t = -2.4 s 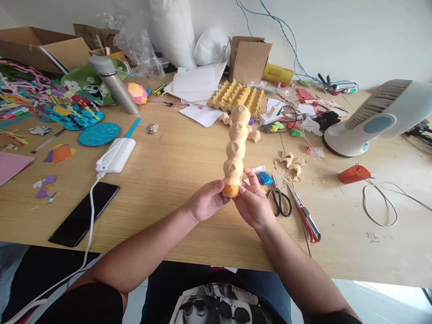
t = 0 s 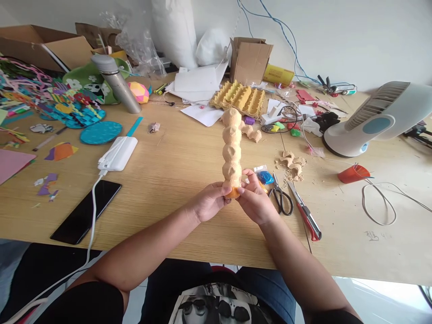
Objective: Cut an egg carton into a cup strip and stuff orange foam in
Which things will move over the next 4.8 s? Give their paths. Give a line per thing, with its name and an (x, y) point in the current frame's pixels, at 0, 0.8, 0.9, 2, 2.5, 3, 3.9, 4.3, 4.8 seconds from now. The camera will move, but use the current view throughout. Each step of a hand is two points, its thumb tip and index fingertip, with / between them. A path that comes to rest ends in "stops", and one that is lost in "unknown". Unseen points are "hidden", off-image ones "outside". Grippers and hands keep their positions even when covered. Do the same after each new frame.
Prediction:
egg carton strip with orange tip: (232, 153) (238, 156) (238, 156) (235, 164) (234, 164) (236, 166) (236, 158) (238, 154) (241, 153)
left hand: (232, 186)/(238, 187) (232, 181)/(234, 187) (231, 179)/(233, 185) (234, 186)/(233, 188) (232, 181)/(234, 185) (230, 179)/(232, 183) (227, 176)/(235, 181) (229, 181)/(234, 189) (230, 182)/(233, 189)
right hand: (238, 188)/(243, 173) (237, 185)/(244, 170) (239, 184)/(243, 170) (241, 179)/(243, 166) (241, 179)/(242, 167) (241, 178)/(241, 165) (239, 183)/(241, 162) (242, 182)/(244, 163) (242, 184)/(245, 162)

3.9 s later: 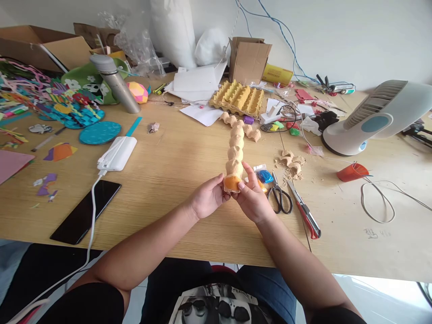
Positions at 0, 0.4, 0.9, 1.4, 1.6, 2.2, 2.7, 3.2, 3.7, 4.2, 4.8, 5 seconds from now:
egg carton strip with orange tip: (236, 157) (237, 153) stops
left hand: (227, 175)/(235, 180) (229, 180)/(234, 188) (230, 181)/(233, 188) (231, 182)/(234, 188) (230, 182)/(235, 188) (227, 178)/(234, 187) (230, 181)/(235, 188) (229, 181)/(236, 187) (227, 176)/(235, 178) stops

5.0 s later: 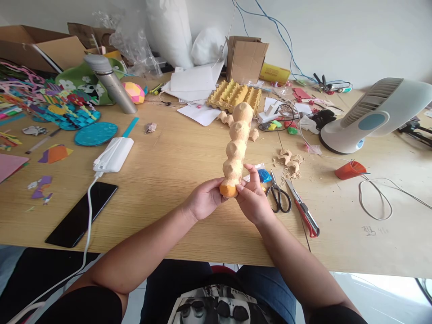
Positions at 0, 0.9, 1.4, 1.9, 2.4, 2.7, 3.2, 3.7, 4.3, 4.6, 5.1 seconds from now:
egg carton strip with orange tip: (236, 150) (234, 151) (236, 151) (235, 151) (236, 153) (237, 156) (232, 158) (233, 155) (235, 152) (237, 153) (238, 155)
left hand: (225, 177)/(234, 180) (223, 176)/(231, 178) (225, 178)/(234, 180) (225, 178)/(234, 180) (225, 175)/(230, 180) (225, 178)/(228, 183) (232, 186)/(231, 188) (233, 187)/(234, 187) (232, 190)/(234, 188) (233, 192)/(232, 189) (227, 183)/(232, 186)

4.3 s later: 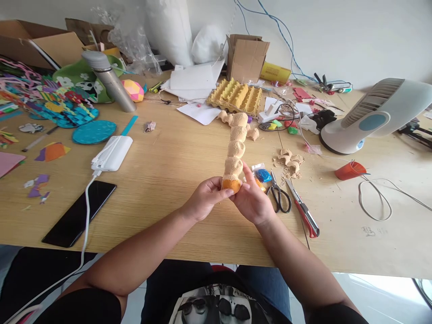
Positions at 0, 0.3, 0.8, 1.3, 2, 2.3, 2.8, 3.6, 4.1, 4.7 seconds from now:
egg carton strip with orange tip: (236, 151) (238, 152) (238, 154) (231, 150) (228, 158) stops
bag of orange foam clay: (260, 184) (260, 184) (260, 184) (253, 187) (253, 178) (247, 176) (247, 178) (235, 187) (236, 187) (253, 182)
left hand: (233, 190)/(234, 188) (233, 192)/(232, 189) (227, 182)/(232, 186) (218, 167)/(223, 172) (217, 168)/(221, 172) (218, 172)/(222, 173) (223, 179)/(219, 168) (231, 186)/(230, 184) (228, 183)/(228, 183) (215, 165)/(213, 167)
right hand: (241, 183)/(240, 161) (241, 180)/(242, 160) (239, 181)/(240, 160) (254, 174)/(258, 172) (249, 181)/(254, 177) (238, 178)/(243, 168) (235, 176)/(239, 169) (225, 191)/(226, 177) (225, 189)/(227, 176) (246, 182)/(251, 174)

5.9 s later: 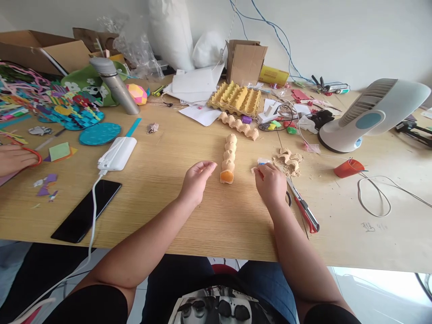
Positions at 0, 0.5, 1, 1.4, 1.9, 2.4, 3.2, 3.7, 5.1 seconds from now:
left hand: (216, 163)/(214, 165) (218, 164)/(216, 166) (225, 170)/(222, 173) (230, 178)/(230, 173) (229, 178)/(227, 175) (229, 178)/(231, 175) (229, 179)/(231, 180) (219, 166)/(218, 161) (219, 164)/(219, 164)
right hand: (256, 169)/(256, 177) (253, 172)/(250, 168) (237, 175)/(239, 173) (237, 173)/(242, 174) (236, 174)/(240, 175) (236, 174)/(242, 175) (236, 175)/(240, 176) (235, 175)/(239, 177) (237, 176)/(239, 173)

